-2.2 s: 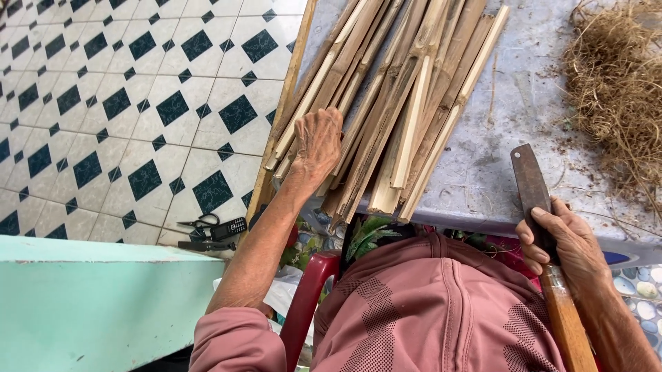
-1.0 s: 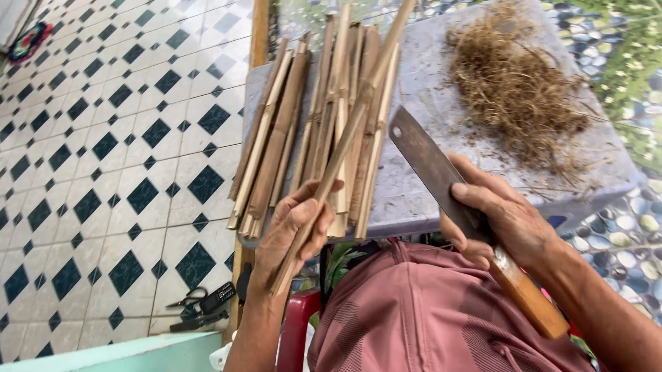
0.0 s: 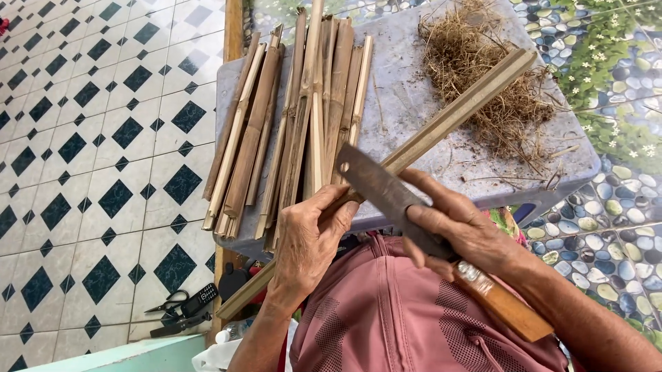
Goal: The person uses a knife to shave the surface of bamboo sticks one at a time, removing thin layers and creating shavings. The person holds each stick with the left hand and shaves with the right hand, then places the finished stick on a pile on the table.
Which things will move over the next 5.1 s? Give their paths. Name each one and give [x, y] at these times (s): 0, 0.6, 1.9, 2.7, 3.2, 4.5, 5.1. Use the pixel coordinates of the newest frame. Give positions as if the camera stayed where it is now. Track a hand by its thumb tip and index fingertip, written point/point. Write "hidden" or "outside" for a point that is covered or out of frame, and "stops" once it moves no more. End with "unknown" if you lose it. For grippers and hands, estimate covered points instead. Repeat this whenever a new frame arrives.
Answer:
wooden-handled knife: [443, 248] [458, 241] [486, 228] [472, 235] [481, 238] [506, 217] [561, 186]
wide split bamboo stick: [372, 183] [376, 187] [368, 193] [370, 198] [368, 202] [334, 226] [330, 235]
left hand: [356, 206]/[353, 183] [362, 205]/[361, 185] [359, 209]/[355, 189] [362, 205]/[366, 201] [362, 219]/[363, 198] [329, 241]/[328, 220] [316, 251]/[319, 228]
right hand: [414, 215]/[392, 177] [423, 209]/[401, 178] [464, 185]/[449, 146] [445, 202]/[420, 167] [448, 201]/[423, 172] [484, 179]/[487, 103] [554, 137]/[550, 83]

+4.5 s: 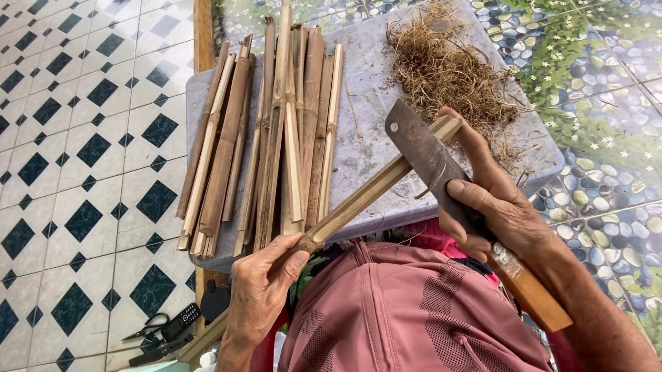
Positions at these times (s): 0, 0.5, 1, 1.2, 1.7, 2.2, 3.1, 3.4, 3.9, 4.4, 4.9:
wooden-handled knife: [478, 222] [527, 187] [498, 229] [450, 266] [454, 229] [460, 213] [427, 256] [426, 253] [420, 270] [424, 260] [481, 207]
wide split bamboo stick: [312, 240] [308, 250] [0, 298] [138, 209] [291, 199] [350, 237] [347, 214] [347, 213] [345, 218] [343, 220] [328, 240]
left hand: [307, 255]/[306, 233] [294, 267]/[296, 243] outside [167, 215]/[124, 194] [290, 223]/[292, 188] [332, 268]/[347, 251] [327, 244]/[322, 226] [325, 242]/[320, 224] [327, 245]/[320, 225] [322, 249]/[319, 231] [308, 268]/[303, 248]
right hand: [454, 186]/[453, 111] [518, 140]/[511, 88] [475, 193]/[452, 159] [421, 236]/[398, 227] [430, 192]/[415, 152] [439, 184]/[437, 134] [391, 226]/[375, 195] [390, 223]/[374, 197] [390, 234]/[377, 210] [390, 228]/[376, 229] [463, 169]/[451, 166]

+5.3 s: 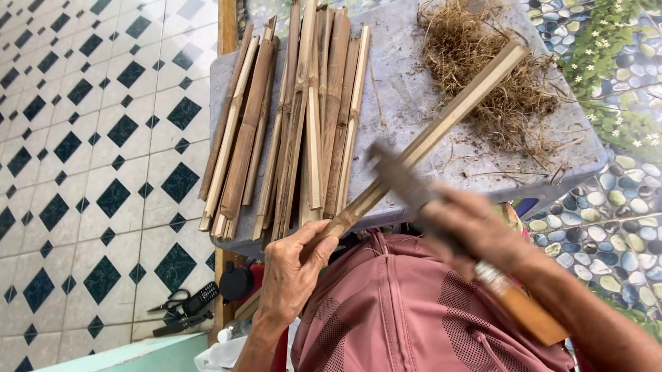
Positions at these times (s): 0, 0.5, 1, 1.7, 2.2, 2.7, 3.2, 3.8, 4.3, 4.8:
wooden-handled knife: [463, 248] [438, 267] [463, 240] [438, 259] [490, 219] [447, 251] [431, 267] [445, 266] [456, 264] [507, 231]
wide split bamboo stick: [352, 213] [349, 227] [335, 226] [358, 217] [332, 227] [354, 215] [345, 226] [337, 247] [317, 278] [294, 302]
left hand: [335, 240]/[334, 222] [336, 248]/[334, 226] [322, 252]/[323, 235] [344, 238]/[342, 217] [321, 250]/[325, 236] [348, 239]/[346, 218] [346, 242]/[353, 242] [339, 256]/[349, 251] [326, 277]/[340, 270] [306, 300]/[321, 293]
right hand: [431, 212]/[424, 218] [397, 240]/[379, 245] [434, 206]/[424, 214] [401, 229]/[385, 238] [453, 193]/[439, 197] [410, 219]/[394, 172] [389, 241]/[364, 212] [400, 238]/[375, 207] [413, 234]/[387, 202] [484, 167]/[472, 165]

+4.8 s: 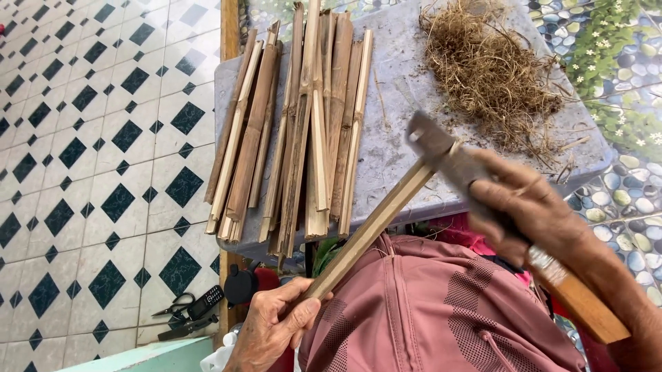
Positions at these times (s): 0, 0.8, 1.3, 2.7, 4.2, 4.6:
wooden-handled knife: [515, 232] [482, 233] [509, 233] [448, 246] [481, 223] [629, 143]
wide split bamboo stick: [302, 305] [340, 239] [315, 277] [356, 179] [347, 228] [299, 251]
left hand: [314, 303]/[329, 295] [350, 245]/[351, 229] [336, 275]/[339, 255] [341, 210]/[330, 179] [333, 247]/[345, 218] [307, 256]/[311, 233]
right hand: [491, 168]/[478, 166] [442, 201]/[423, 161] [478, 188]/[454, 158] [417, 216]/[392, 174] [457, 189]/[430, 135] [618, 92]/[598, 39]

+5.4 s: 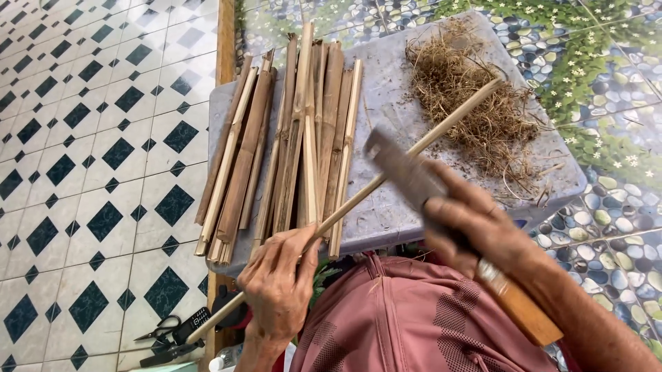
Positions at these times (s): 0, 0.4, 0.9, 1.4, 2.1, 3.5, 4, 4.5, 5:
wooden-handled knife: [462, 241] [544, 183] [456, 240] [486, 235] [475, 217] [450, 216] [441, 202] [435, 198] [429, 197]
wide split bamboo stick: [336, 217] [294, 211] [348, 196] [390, 194] [363, 187] [283, 141] stops
left hand: [321, 238]/[314, 224] [276, 239]/[270, 225] [312, 231]/[302, 200] [317, 275]/[312, 263] [312, 268]/[312, 260] [328, 207]/[273, 163] [273, 189]/[254, 165] [234, 181]/[224, 159] [253, 186]/[237, 182]
right hand: [436, 205]/[431, 161] [532, 141]/[502, 96] [432, 199]/[417, 151] [455, 189]/[440, 138] [452, 177]/[440, 154] [430, 181]/[430, 184] [426, 175]/[419, 161] [420, 176]/[414, 160] [415, 175]/[410, 159]

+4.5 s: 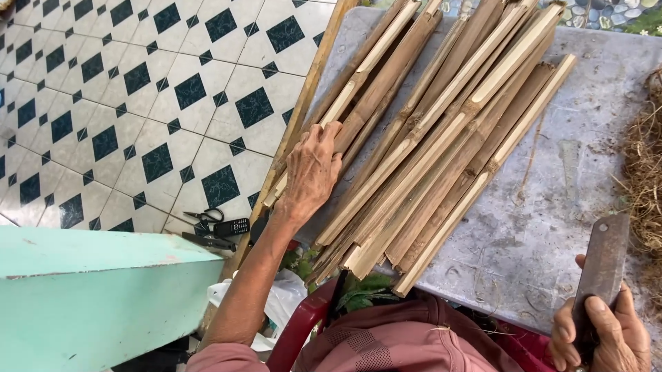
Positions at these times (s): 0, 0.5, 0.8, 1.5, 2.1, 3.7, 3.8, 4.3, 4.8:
wooden-handled knife: [590, 331] [585, 329] [588, 331] [595, 340] [593, 338] outside outside outside outside
thin dark bamboo stick: [370, 124] [370, 124] [370, 124] [370, 124] [367, 111] [481, 200] [492, 194] [487, 224] [487, 232]
left hand: [337, 154]/[339, 125] [355, 168]/[342, 159] [356, 168]/[339, 156] [349, 161]/[352, 164] [348, 154]/[358, 145] [438, 311]/[456, 285] [450, 319]/[471, 294] [467, 337]/[490, 310] [462, 329]/[475, 292]
right hand: [590, 295]/[585, 256] [587, 293]/[582, 255] [587, 293]/[581, 256] [599, 297]/[583, 262] [598, 295]/[584, 258] outside outside outside outside

